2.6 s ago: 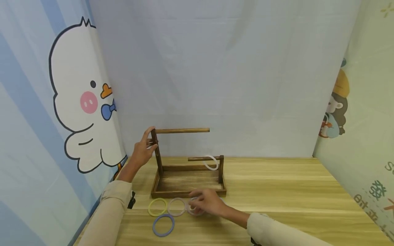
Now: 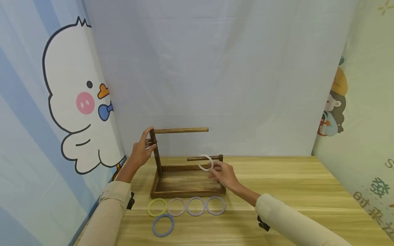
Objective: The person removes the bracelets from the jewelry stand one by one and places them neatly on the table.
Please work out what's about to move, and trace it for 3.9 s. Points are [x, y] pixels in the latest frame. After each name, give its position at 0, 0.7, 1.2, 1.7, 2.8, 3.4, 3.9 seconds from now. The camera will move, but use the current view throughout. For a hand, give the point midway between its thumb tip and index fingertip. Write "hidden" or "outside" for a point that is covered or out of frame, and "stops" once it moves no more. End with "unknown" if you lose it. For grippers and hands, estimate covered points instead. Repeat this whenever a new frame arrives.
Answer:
white bracelet: [206, 163] [195, 163] [190, 163] [184, 170] [181, 198] [181, 217] [183, 222]
right hand: [205, 166] [195, 166] [191, 166] [188, 169] [186, 193] [186, 207] [186, 210]

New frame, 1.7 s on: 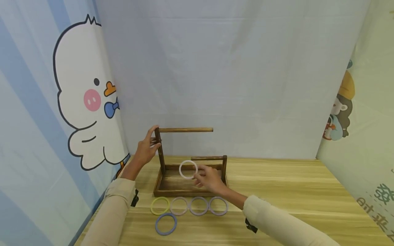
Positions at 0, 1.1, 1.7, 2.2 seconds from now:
white bracelet: [188, 169] [185, 197] [184, 216] [186, 221]
right hand: [192, 169] [189, 192] [189, 207] [190, 210]

